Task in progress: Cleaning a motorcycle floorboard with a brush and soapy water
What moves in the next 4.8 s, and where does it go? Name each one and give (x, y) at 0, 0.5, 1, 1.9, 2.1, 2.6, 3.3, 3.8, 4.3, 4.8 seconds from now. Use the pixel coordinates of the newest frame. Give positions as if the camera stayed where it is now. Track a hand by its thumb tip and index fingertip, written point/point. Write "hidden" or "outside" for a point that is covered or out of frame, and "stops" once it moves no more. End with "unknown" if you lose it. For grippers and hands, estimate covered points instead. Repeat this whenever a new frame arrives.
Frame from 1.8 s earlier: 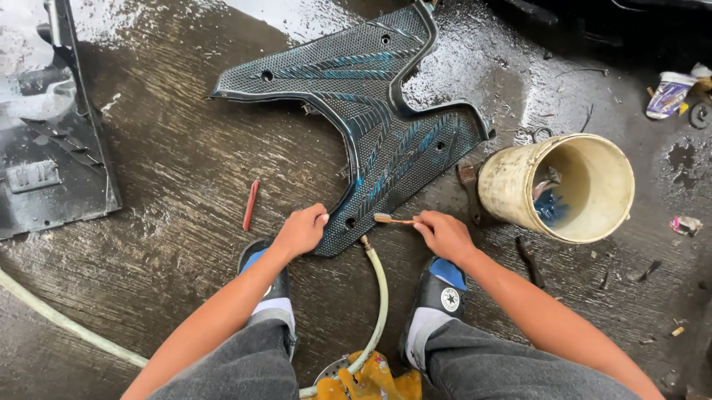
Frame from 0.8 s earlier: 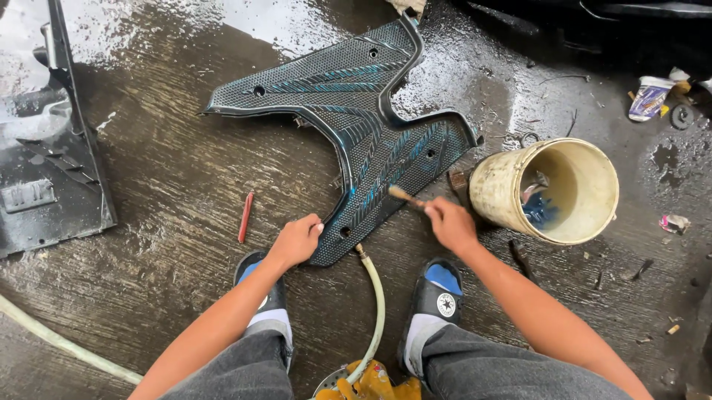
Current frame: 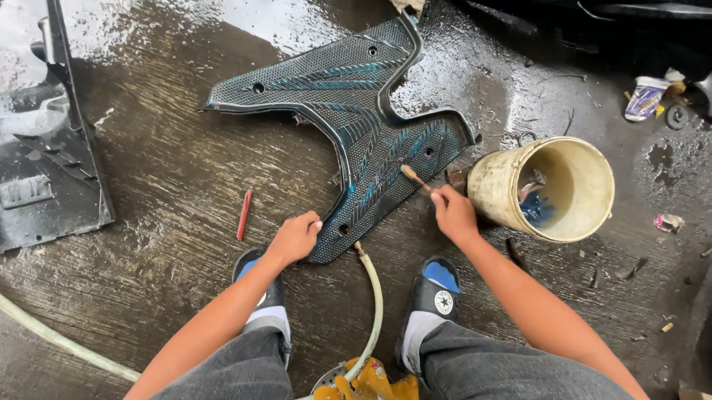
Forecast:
small scrubbing toothbrush: (423, 183) (404, 208) (413, 215) (411, 199) (416, 192) (405, 193) (394, 191) (410, 167) (386, 192) (395, 172)
right hand: (434, 198)/(434, 198) (417, 219)/(418, 217) (427, 226)/(428, 224) (424, 213)/(423, 207) (427, 207)/(423, 200) (419, 204)/(417, 200) (410, 206)/(406, 199) (423, 183)/(420, 178) (405, 203)/(399, 198) (411, 183)/(408, 179)

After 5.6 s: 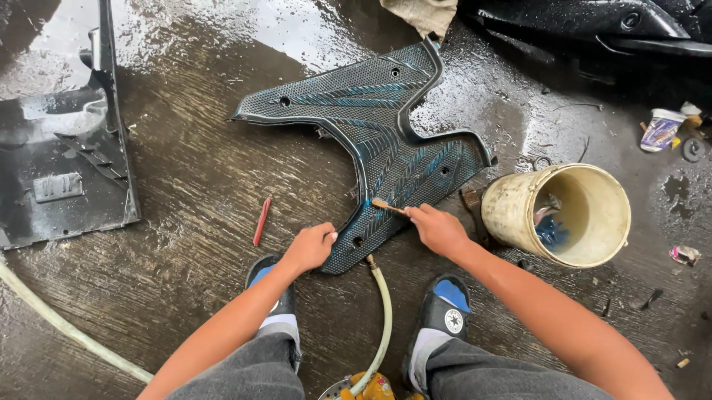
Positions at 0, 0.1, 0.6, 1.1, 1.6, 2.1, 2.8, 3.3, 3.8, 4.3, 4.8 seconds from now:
small scrubbing toothbrush: (396, 210) (406, 196) (389, 214) (379, 207) (396, 165) (394, 160) (375, 173) (380, 194) (397, 197) (398, 215) (413, 214)
right hand: (414, 219)/(410, 214) (423, 206)/(419, 202) (408, 235)/(398, 224) (395, 227)/(388, 219) (414, 181)/(405, 174) (409, 178)/(401, 175) (393, 190)/(386, 185) (397, 210)/(391, 204) (416, 216)/(406, 208) (416, 232)/(408, 223) (432, 226)/(427, 219)

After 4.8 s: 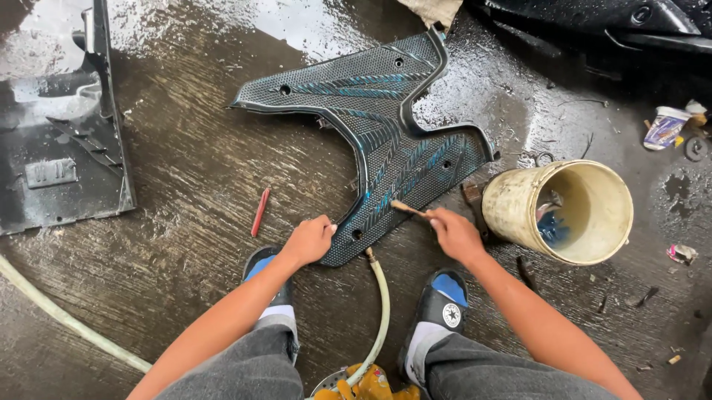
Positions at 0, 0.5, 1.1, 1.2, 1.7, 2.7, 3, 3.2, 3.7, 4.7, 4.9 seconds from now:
small scrubbing toothbrush: (414, 211) (397, 234) (417, 221) (429, 210) (421, 211) (410, 222) (409, 223) (419, 218) (416, 219) (415, 210) (416, 208)
right hand: (433, 224)/(428, 217) (415, 241)/(411, 238) (435, 233)/(431, 225) (444, 226)/(440, 219) (439, 226)/(434, 219) (427, 232)/(425, 226) (427, 233)/(425, 228) (435, 228)/(435, 223) (432, 229)/(432, 226) (429, 220)/(431, 219) (432, 218)/(434, 217)

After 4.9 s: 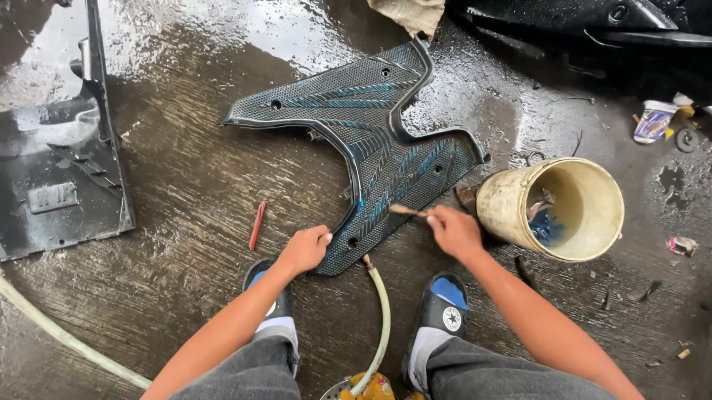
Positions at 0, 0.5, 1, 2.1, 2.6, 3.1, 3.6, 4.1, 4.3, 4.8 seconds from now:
black and blue motorcycle floorboard: (373, 143) (374, 144) (372, 144) (359, 133) stops
small scrubbing toothbrush: (414, 212) (415, 218) (431, 196) (416, 205) (398, 215) (408, 210) (416, 209) (407, 214) (406, 212) (414, 208)
left hand: (329, 238)/(328, 244) (328, 237)/(327, 243) (327, 237)/(326, 243) (301, 225)/(297, 219) stops
right hand: (431, 222)/(432, 220) (429, 228)/(431, 226) (444, 211)/(443, 209) (426, 221)/(422, 217) (415, 230)/(410, 225) (421, 227)/(415, 223) (428, 225)/(425, 221) (419, 228)/(415, 226) (419, 228)/(414, 225) (425, 223)/(422, 219)

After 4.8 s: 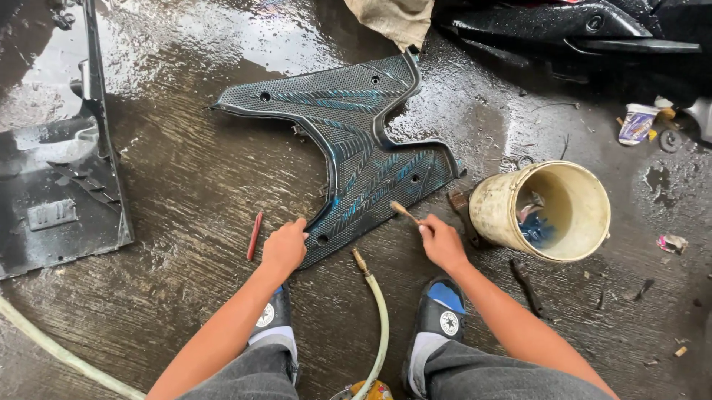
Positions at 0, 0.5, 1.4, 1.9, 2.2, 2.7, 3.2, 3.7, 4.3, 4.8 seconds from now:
small scrubbing toothbrush: (412, 217) (406, 222) (412, 211) (419, 197) (421, 189) (409, 205) (427, 196) (413, 214) (414, 215) (406, 222)
right hand: (423, 231)/(419, 227) (419, 236)/(415, 232) (423, 224)/(416, 220) (428, 212)/(425, 210) (430, 205)/(427, 203) (421, 220)/(418, 217) (437, 212)/(434, 210) (425, 228)/(424, 225) (427, 229)/(422, 226) (419, 228)/(419, 227)

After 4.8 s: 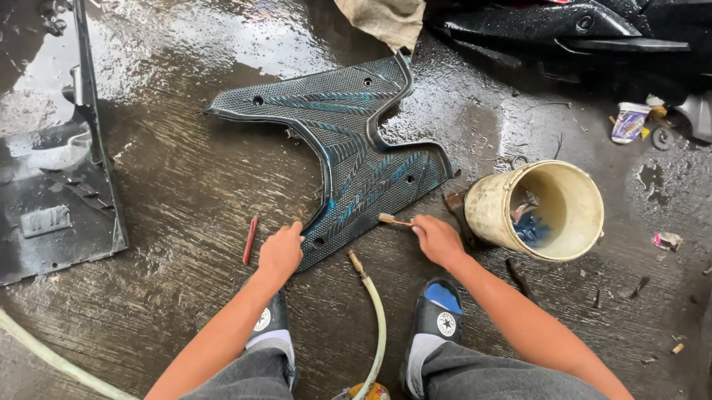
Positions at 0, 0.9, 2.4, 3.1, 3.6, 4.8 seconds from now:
small scrubbing toothbrush: (402, 223) (407, 214) (388, 219) (407, 189) (420, 174) (429, 176)
left hand: (298, 240)/(296, 235) (300, 238)/(297, 234) (321, 249)/(311, 206) (316, 251)/(319, 221) stops
right hand: (415, 229)/(414, 229) (421, 226)/(418, 223) (405, 237)/(396, 223) (422, 208)/(415, 200) (431, 192)/(426, 186) (438, 193)/(432, 187)

